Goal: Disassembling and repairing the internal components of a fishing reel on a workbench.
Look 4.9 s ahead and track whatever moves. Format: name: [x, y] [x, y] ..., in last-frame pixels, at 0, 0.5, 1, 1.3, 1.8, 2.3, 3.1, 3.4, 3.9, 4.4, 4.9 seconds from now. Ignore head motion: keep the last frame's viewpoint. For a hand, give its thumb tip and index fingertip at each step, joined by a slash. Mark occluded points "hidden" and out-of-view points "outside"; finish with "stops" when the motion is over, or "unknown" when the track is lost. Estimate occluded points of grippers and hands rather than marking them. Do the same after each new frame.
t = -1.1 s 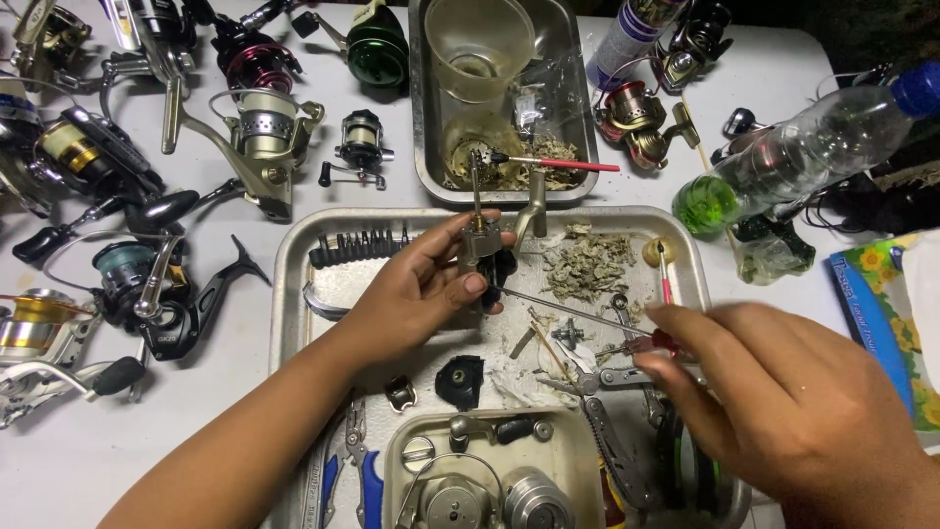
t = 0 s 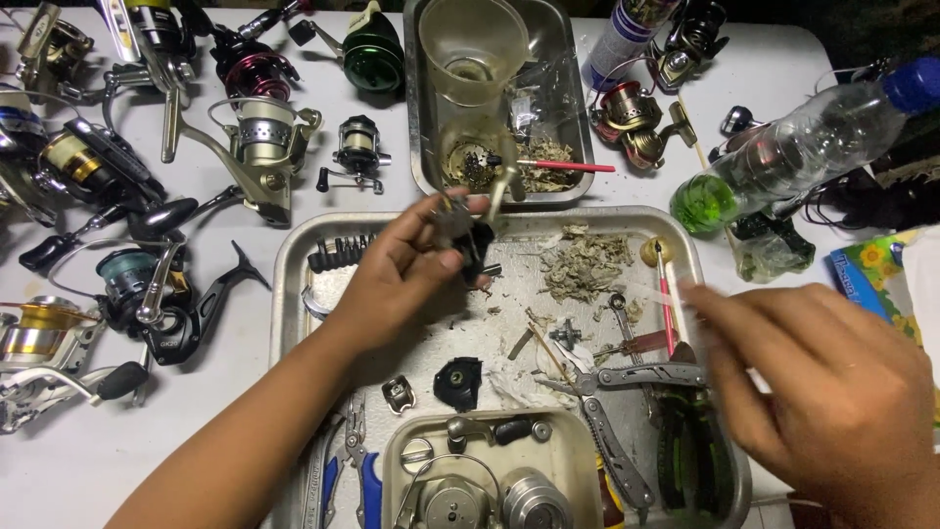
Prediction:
partly disassembled fishing reel body: [468, 240] [443, 242] [469, 282] [482, 302] [483, 290] [482, 292] [490, 303] stops
long thin screwdriver: [690, 306] [607, 304] [615, 329] [615, 329] [615, 329] hidden hidden hidden hidden hidden hidden
left hand: [458, 260]/[463, 193] [413, 226]/[444, 185] [469, 286]/[487, 234] [483, 303]/[512, 258] [464, 302]/[503, 250] [465, 300]/[507, 258] [470, 312]/[515, 265] [474, 309]/[515, 265] [480, 308]/[514, 268] [479, 303]/[515, 276] [469, 306]/[514, 275]
right hand: [714, 321]/[686, 285] [621, 353]/[623, 324] [582, 228]/[572, 209] [529, 222]/[513, 200] [558, 245]/[548, 235] [548, 263]/[538, 244] [533, 282]/[531, 274] [535, 283]/[531, 269] [536, 281]/[532, 270] [531, 286]/[527, 276] [527, 288]/[525, 274]

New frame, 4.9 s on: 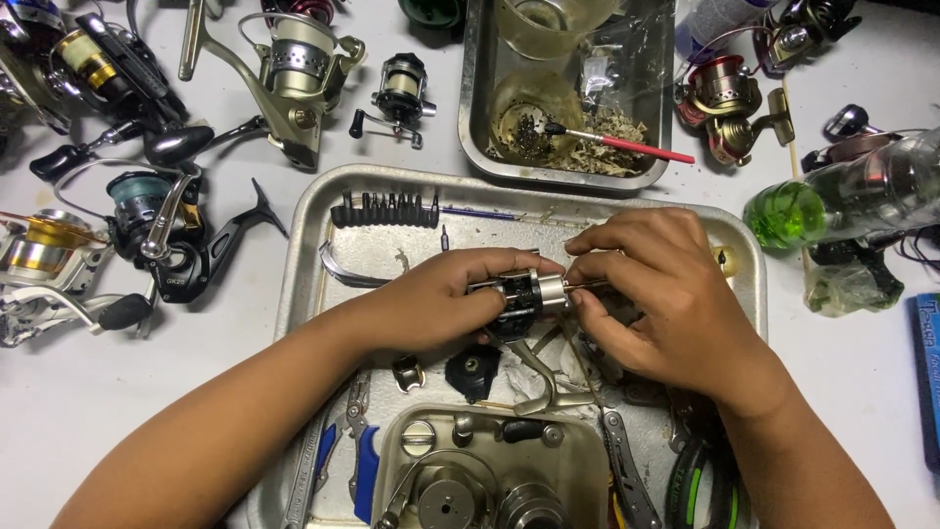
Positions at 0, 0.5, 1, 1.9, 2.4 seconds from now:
left hand: [502, 298]/[559, 269] [498, 302]/[562, 267] [496, 306]/[563, 248] [497, 310]/[562, 258] [498, 304]/[559, 258]

